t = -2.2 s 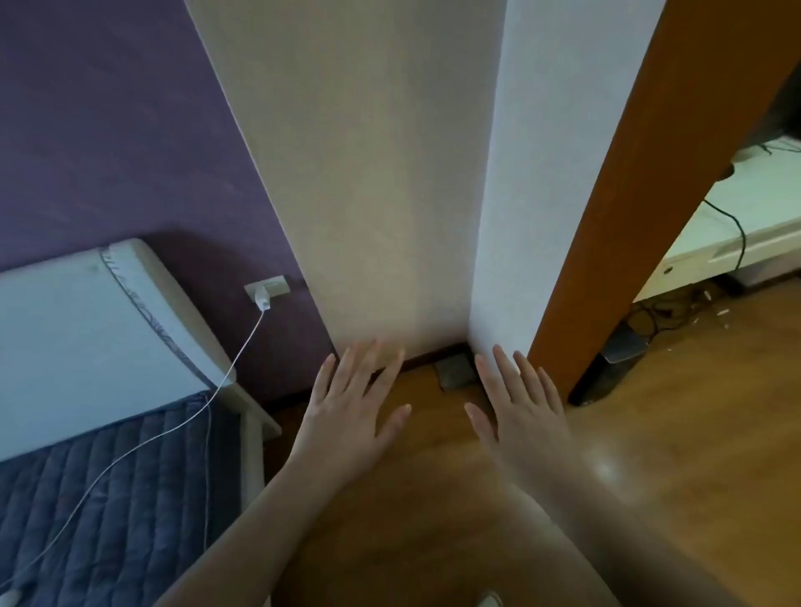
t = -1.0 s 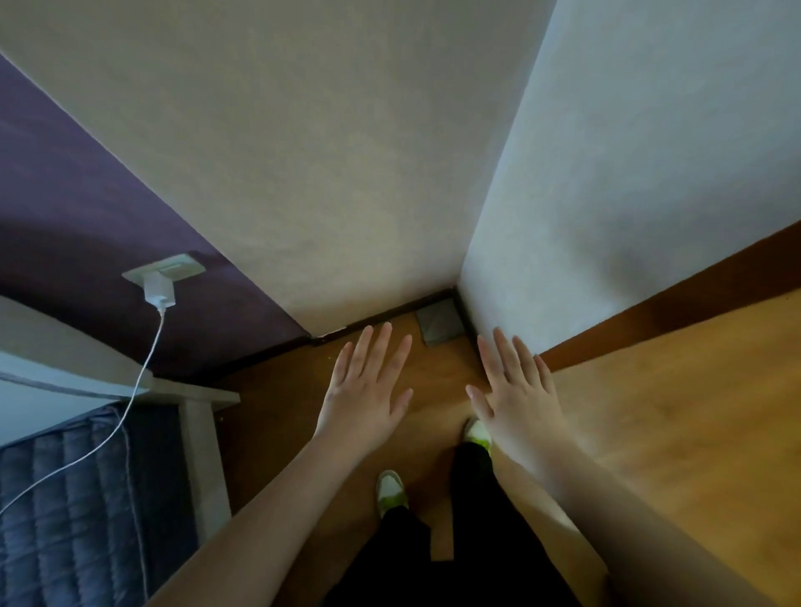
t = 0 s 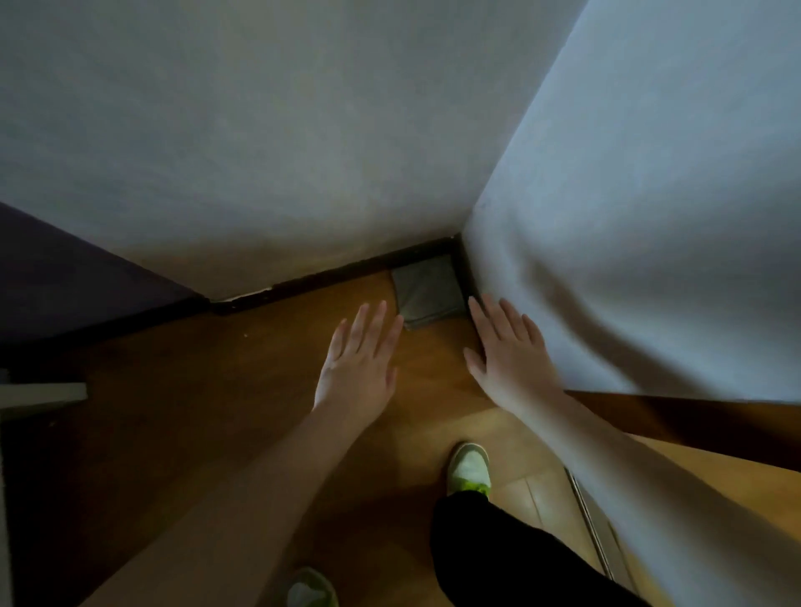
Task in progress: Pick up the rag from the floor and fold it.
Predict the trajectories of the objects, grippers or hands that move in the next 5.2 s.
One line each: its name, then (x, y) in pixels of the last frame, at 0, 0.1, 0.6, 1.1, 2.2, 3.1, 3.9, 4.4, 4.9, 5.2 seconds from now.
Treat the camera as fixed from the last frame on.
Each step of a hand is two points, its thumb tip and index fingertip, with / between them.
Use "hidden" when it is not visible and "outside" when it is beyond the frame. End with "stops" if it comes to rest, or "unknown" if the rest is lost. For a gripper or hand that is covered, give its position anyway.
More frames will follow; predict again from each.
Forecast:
gray cloth rag: (427, 290) (427, 290) (427, 290) (427, 290) (416, 364) (413, 367) (413, 359) (414, 360) (364, 341) (301, 336)
left hand: (397, 360)/(395, 311) (394, 361)/(392, 315) (394, 363)/(400, 333) (410, 352)/(413, 330) (384, 387)/(395, 372) (392, 382)/(393, 371) (390, 346)/(384, 337) (390, 350)/(379, 349) (353, 324)/(343, 308) (309, 333)/(284, 302)
right hand: (465, 348)/(473, 299) (462, 340)/(467, 297) (431, 350)/(427, 326) (441, 342)/(432, 322) (440, 397)/(430, 378) (440, 392)/(434, 381) (436, 350)/(443, 344) (434, 352)/(442, 346) (388, 358)/(383, 341) (291, 340)/(281, 314)

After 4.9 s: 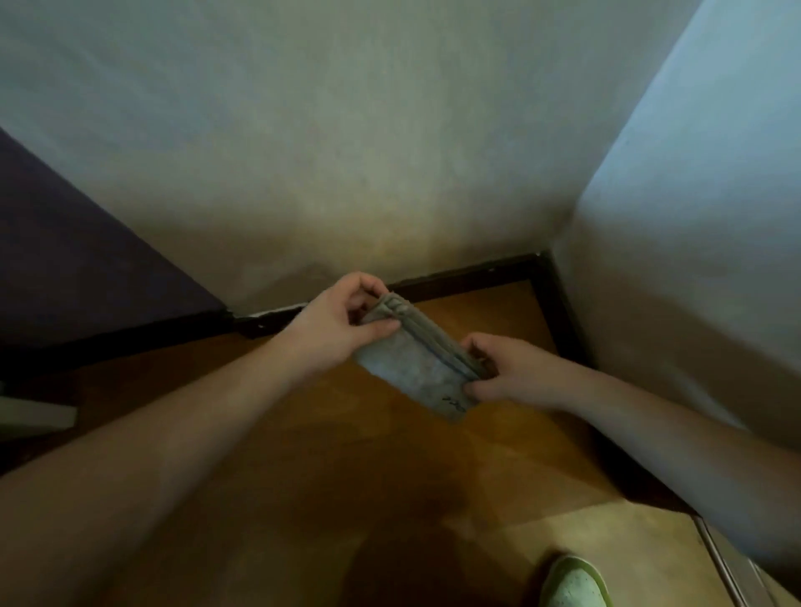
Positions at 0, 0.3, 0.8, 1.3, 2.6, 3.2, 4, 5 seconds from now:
gray cloth rag: (421, 357) (323, 301) (320, 348) (316, 340) (294, 313) (285, 285) (275, 276) (226, 252)
left hand: (406, 324)/(392, 299) (326, 282)/(280, 206) (258, 283)/(275, 251) (251, 296)/(265, 258) (252, 312)/(229, 251) (241, 302)/(231, 231) (194, 302)/(208, 265) (139, 263)/(182, 224)
right hand: (457, 392)/(448, 365) (292, 304)/(282, 260) (278, 252)/(287, 254) (270, 286)/(261, 273) (238, 278)/(260, 236) (265, 284)/(272, 218) (234, 309)/(255, 262) (162, 302)/(225, 247)

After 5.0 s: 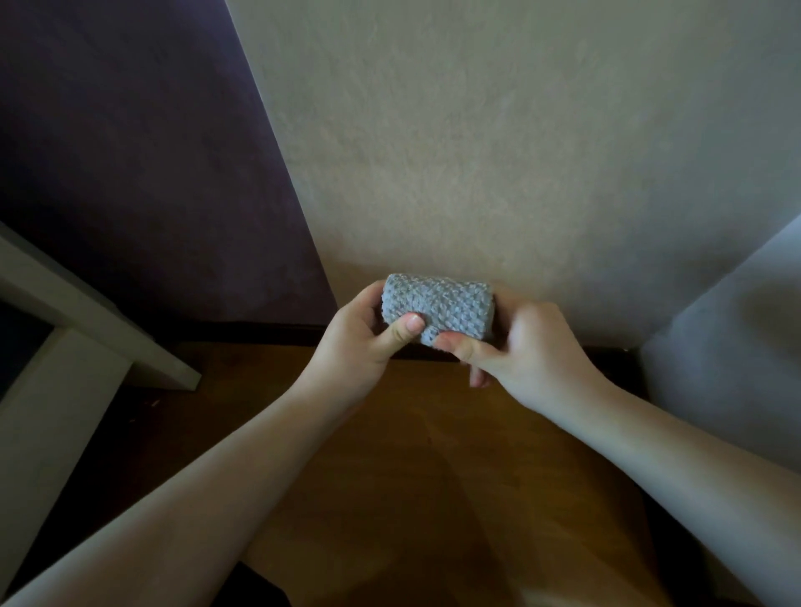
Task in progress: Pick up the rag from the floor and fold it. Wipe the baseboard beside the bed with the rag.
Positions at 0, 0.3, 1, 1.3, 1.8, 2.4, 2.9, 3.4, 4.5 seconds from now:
gray cloth rag: (438, 308) (442, 299) (427, 329) (434, 320) (397, 347) (262, 403) (246, 434) (243, 392) (246, 349)
left hand: (431, 312)/(417, 284) (425, 290)/(425, 288) (427, 363)/(427, 308) (445, 365)/(424, 291) (403, 371)/(395, 325) (271, 419)/(249, 394) (262, 442)/(226, 440) (257, 397)/(224, 393) (258, 357)/(244, 358)
right hand: (436, 336)/(449, 307) (441, 338)/(471, 307) (435, 355)/(438, 272) (447, 338)/(455, 291) (414, 370)/(410, 329) (362, 415)/(353, 384) (329, 449)/(319, 415) (309, 434)/(302, 403) (310, 432)/(302, 407)

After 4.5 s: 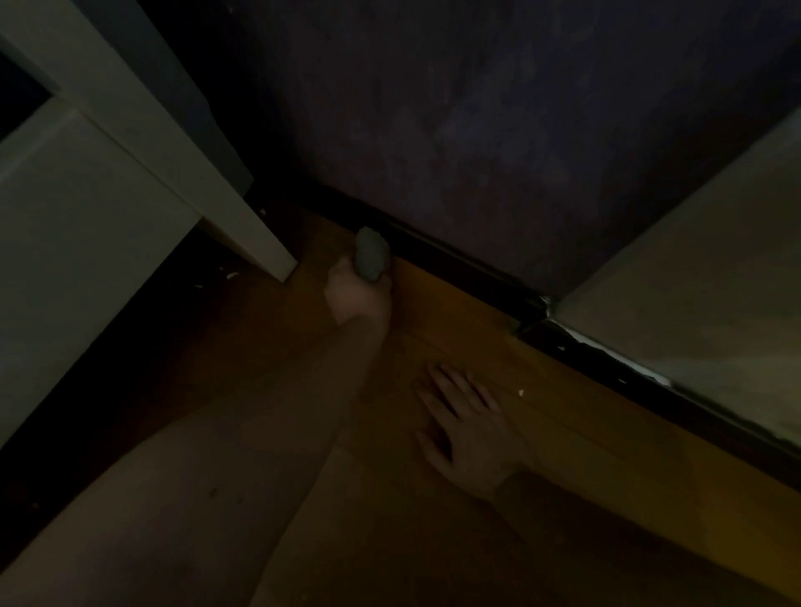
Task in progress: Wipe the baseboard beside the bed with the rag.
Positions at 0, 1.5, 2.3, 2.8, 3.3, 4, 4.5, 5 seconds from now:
gray cloth rag: (370, 254) (390, 255) (335, 214) (464, 268) (515, 310) (515, 359) (553, 379) (681, 454)
left hand: (383, 275)/(362, 265) (403, 265)/(375, 240) (348, 229)/(321, 200) (477, 287)/(453, 247) (523, 334)/(510, 287) (534, 377)/(498, 336) (574, 397)/(540, 357) (685, 488)/(666, 425)
right hand: (419, 430)/(419, 382) (416, 433)/(415, 384) (423, 442)/(419, 383) (424, 433)/(425, 389) (428, 444)/(429, 406) outside/(659, 583) stops

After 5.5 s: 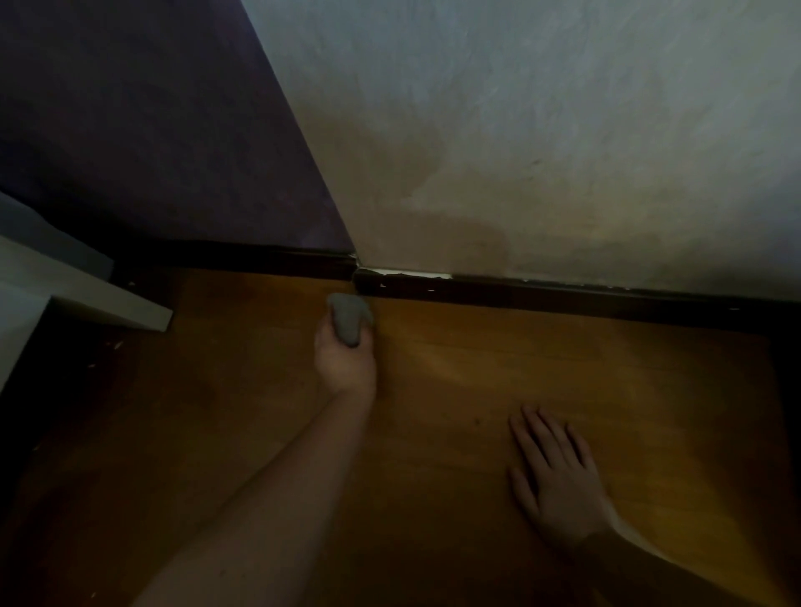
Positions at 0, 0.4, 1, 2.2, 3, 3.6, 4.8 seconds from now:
gray cloth rag: (349, 318) (438, 318) (465, 321) (761, 354) (417, 318) (418, 301) (683, 330)
left hand: (365, 329)/(336, 310) (453, 331)/(420, 306) (482, 335)/(455, 303) (760, 375)/(755, 333) (421, 330)/(405, 310) (437, 308)/(404, 296) (709, 345)/(672, 322)
right hand: (513, 459)/(515, 421) (511, 466)/(513, 419) (566, 491)/(568, 442) (614, 537)/(625, 486) (623, 537)/(625, 493) (610, 532)/(617, 483) (616, 534)/(620, 485)

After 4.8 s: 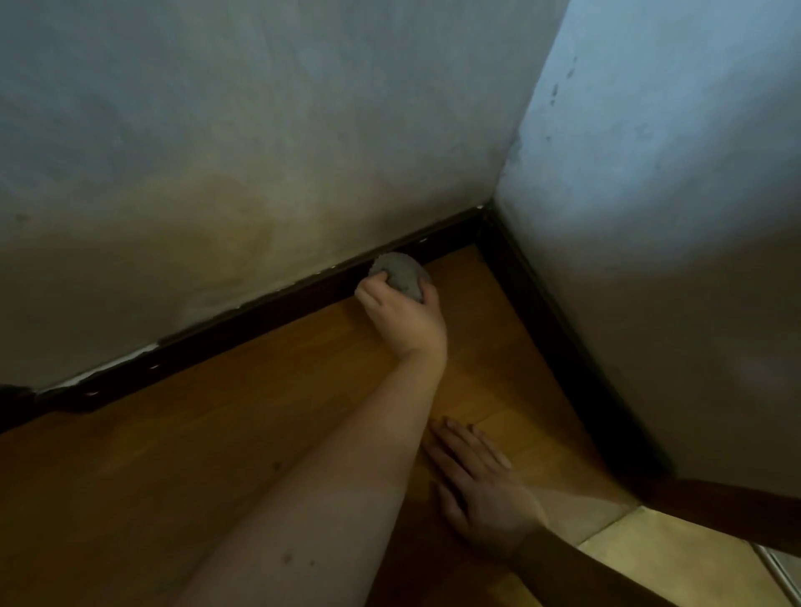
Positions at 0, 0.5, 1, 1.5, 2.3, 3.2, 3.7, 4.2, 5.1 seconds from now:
gray cloth rag: (399, 275) (495, 210) (433, 242) (294, 302) (80, 391) (388, 406) (456, 396) (458, 406) (473, 264)
left hand: (422, 278)/(389, 273) (504, 229)/(481, 199) (436, 258)/(416, 228) (299, 310)/(279, 290) (90, 404)/(54, 390) (394, 418)/(380, 380) (461, 410)/(449, 374) (459, 436)/(447, 384) (474, 282)/(457, 253)
right hand: (437, 482)/(426, 435) (440, 483)/(428, 436) (447, 482)/(435, 435) (449, 479)/(434, 432) (440, 474)/(437, 435) (456, 514)/(472, 452) (482, 600)/(504, 471) (481, 599)/(507, 475) (488, 566)/(503, 486)

